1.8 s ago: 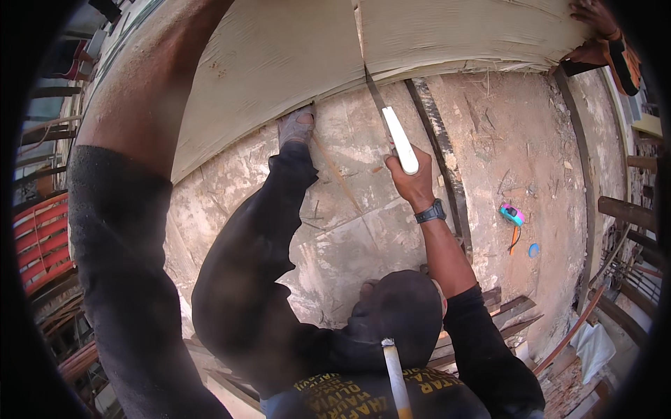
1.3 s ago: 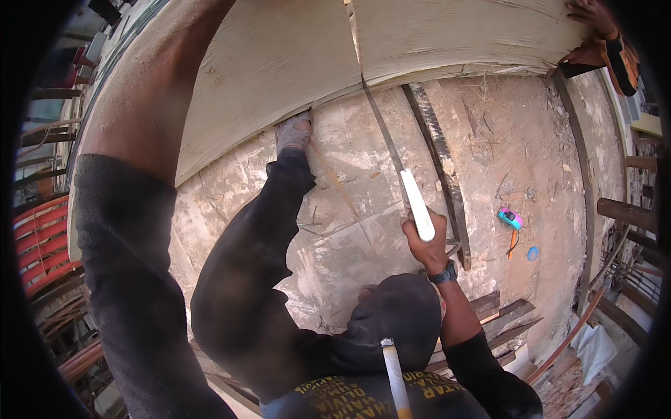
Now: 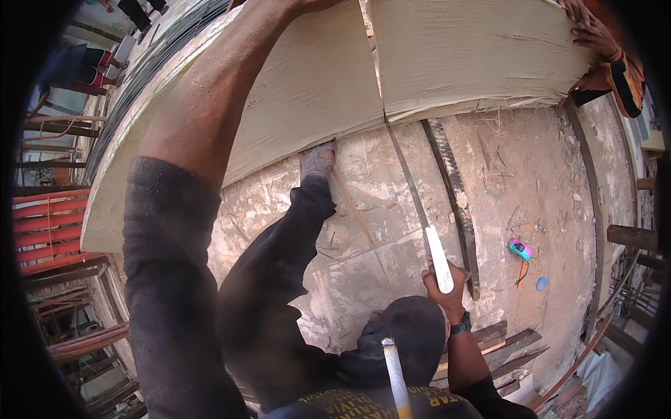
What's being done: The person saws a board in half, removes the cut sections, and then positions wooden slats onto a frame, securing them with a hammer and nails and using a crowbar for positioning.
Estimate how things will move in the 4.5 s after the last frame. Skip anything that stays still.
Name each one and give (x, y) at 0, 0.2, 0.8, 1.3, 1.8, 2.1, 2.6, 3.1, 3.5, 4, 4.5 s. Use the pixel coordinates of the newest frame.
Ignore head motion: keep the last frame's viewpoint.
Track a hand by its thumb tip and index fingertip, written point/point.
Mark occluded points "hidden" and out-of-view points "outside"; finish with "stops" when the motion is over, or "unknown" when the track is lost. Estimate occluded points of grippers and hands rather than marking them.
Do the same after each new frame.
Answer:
hand saw with white handle: (423, 209) (415, 150) (416, 216) (418, 212) (415, 158) (417, 194) (416, 144) (417, 144) (419, 138) (412, 165) (415, 209)
long timber-framed plywood panel: (267, 110) (284, 92) (275, 106) (279, 104) (296, 92) (293, 94) (304, 91) (301, 90) (307, 93) (291, 96) (274, 103)
right hand: (428, 268)/(428, 267) (416, 190)/(419, 193) (422, 271)/(422, 267) (423, 263)/(422, 259) (417, 203)/(420, 206) (421, 245)/(423, 241) (416, 183)/(422, 188) (417, 188)/(421, 190) (419, 177)/(422, 180) (414, 212)/(419, 214) (423, 266)/(422, 259)

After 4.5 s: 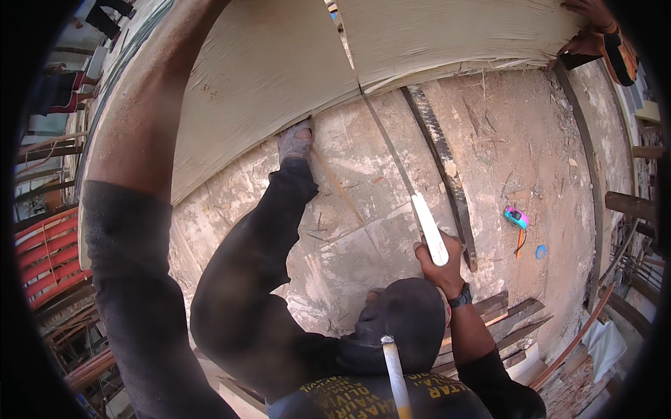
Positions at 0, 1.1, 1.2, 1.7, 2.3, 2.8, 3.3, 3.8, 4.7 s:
hand saw with white handle: (408, 182) (402, 111) (400, 155) (410, 187) (405, 146) (402, 120) (402, 120) (398, 112) (403, 125)
long timber-framed plywood panel: (241, 84) (269, 66) (251, 78) (252, 73) (264, 67) stops
right hand: (419, 243)/(418, 236) (405, 166)/(409, 169) (409, 207)/(407, 197) (424, 256)/(420, 238) (411, 192)/(414, 193) (407, 161)/(409, 162) (404, 159)/(408, 160) (397, 153)/(401, 154) (407, 167)/(410, 169)

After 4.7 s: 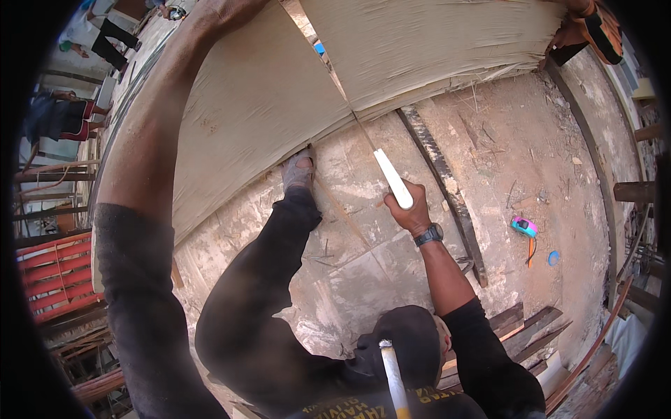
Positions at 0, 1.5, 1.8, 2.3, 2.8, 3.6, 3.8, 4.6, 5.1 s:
hand saw with white handle: (379, 154) (390, 207) (369, 151) (374, 187) (396, 210) (376, 188) (392, 199) (395, 211) (381, 183)
long timber-framed plywood panel: (236, 120) (225, 130) (238, 129) (231, 135) (235, 128) (241, 133) (240, 122) (235, 120) (233, 124)
right hand: (387, 194)/(391, 196) (408, 270)/(404, 247) (376, 191)/(381, 191) (385, 233)/(383, 222) (414, 271)/(410, 253) (388, 235)/(388, 231) (409, 255)/(406, 246) (412, 265)/(407, 248) (391, 227)/(393, 224)

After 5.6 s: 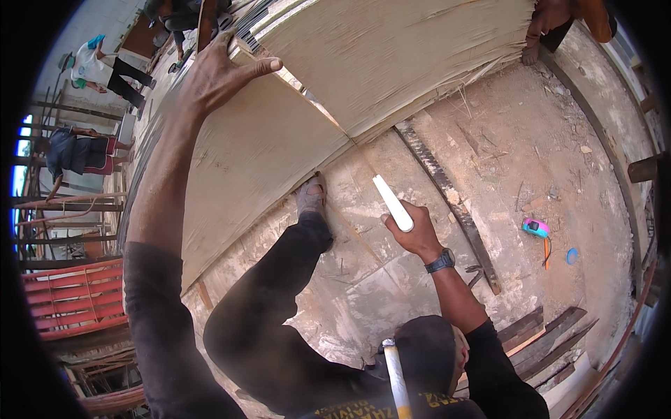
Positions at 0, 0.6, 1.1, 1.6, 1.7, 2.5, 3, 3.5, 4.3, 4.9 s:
hand saw with white handle: (377, 179) (396, 212) (403, 221) (386, 184) (378, 163) (376, 167) (390, 209) (402, 223) (424, 247) (444, 269)
long timber-framed plywood panel: (241, 168) (233, 170) (229, 176) (235, 169) (240, 159) (243, 162) (234, 172) (236, 168) (246, 197) (250, 196)
left hand: (273, 68)/(235, 28) (275, 61)/(242, 34) (264, 55)/(225, 44) (274, 46)/(239, 37) (281, 42)/(242, 33) (268, 44)/(232, 29) (259, 52)/(229, 39) (263, 53)/(234, 29) (298, 90)/(241, 59) (291, 97)/(257, 60)
right hand: (385, 219)/(389, 213) (413, 261)/(413, 257) (417, 268)/(414, 254) (399, 225)/(403, 225) (387, 199)/(392, 199) (385, 206)/(390, 205) (408, 257)/(404, 245) (421, 274)/(420, 270) (445, 316)/(451, 312) (461, 336)/(465, 330)

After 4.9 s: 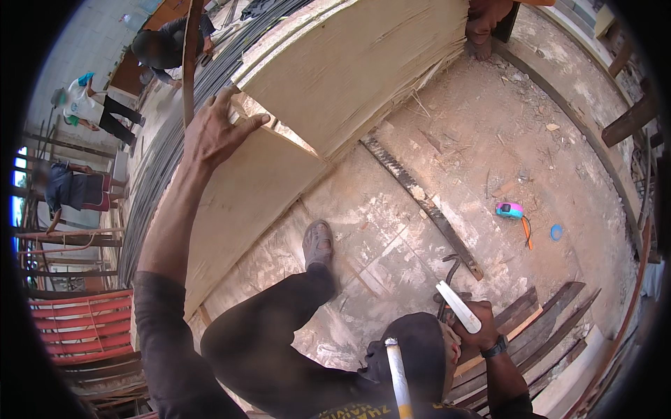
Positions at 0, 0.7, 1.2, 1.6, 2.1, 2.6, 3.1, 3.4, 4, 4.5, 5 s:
hand saw with white handle: (419, 258) (373, 215) (345, 178) (347, 181) (362, 198) (394, 244) (550, 249) (544, 245) (518, 257) stops
long timber-framed plywood panel: (236, 204) (243, 199) (244, 186) (248, 183) (255, 185) (238, 196) (265, 238) (228, 296) (259, 293) (262, 303) (244, 318)
left hand: (261, 121)/(233, 94) (269, 129)/(238, 98) (266, 104)/(231, 91) (259, 95)/(229, 90) (280, 107)/(251, 102) (257, 126)/(229, 94) (292, 178)/(266, 134) (335, 251)/(319, 193) (387, 287)/(385, 257) (296, 354)/(277, 326) (294, 348)/(276, 338)
right hand: (447, 321)/(450, 315) (395, 260)/(402, 259) (358, 206)/(363, 209) (361, 210)/(365, 209) (384, 244)/(384, 235) (430, 320)/(435, 308) (512, 313)/(521, 302) (511, 298)/(526, 283) (403, 235)/(396, 240) (417, 255)/(409, 244) (411, 229)/(412, 233)

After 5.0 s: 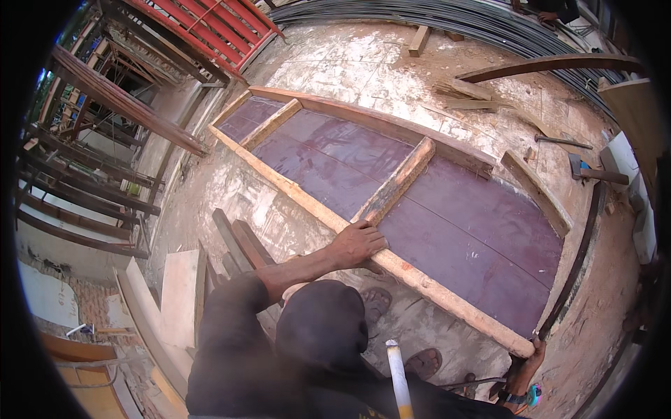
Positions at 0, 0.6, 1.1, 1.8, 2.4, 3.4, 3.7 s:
long timber-framed plywood panel: (383, 194) (449, 148) (442, 181) (389, 216) (392, 215) (401, 199) (407, 195)
left hand: (377, 270)/(382, 246) (431, 108)/(391, 112) (390, 177)/(365, 154) (314, 259)/(310, 216) (316, 234)/(314, 193) (348, 274)/(342, 242) (364, 275)/(360, 248)
right hand: (538, 338)/(533, 338) (611, 238)/(589, 259) (579, 287)/(554, 295) (491, 230)/(503, 232) (492, 252)/(500, 235) (529, 223)/(530, 205) (533, 211)/(537, 191)

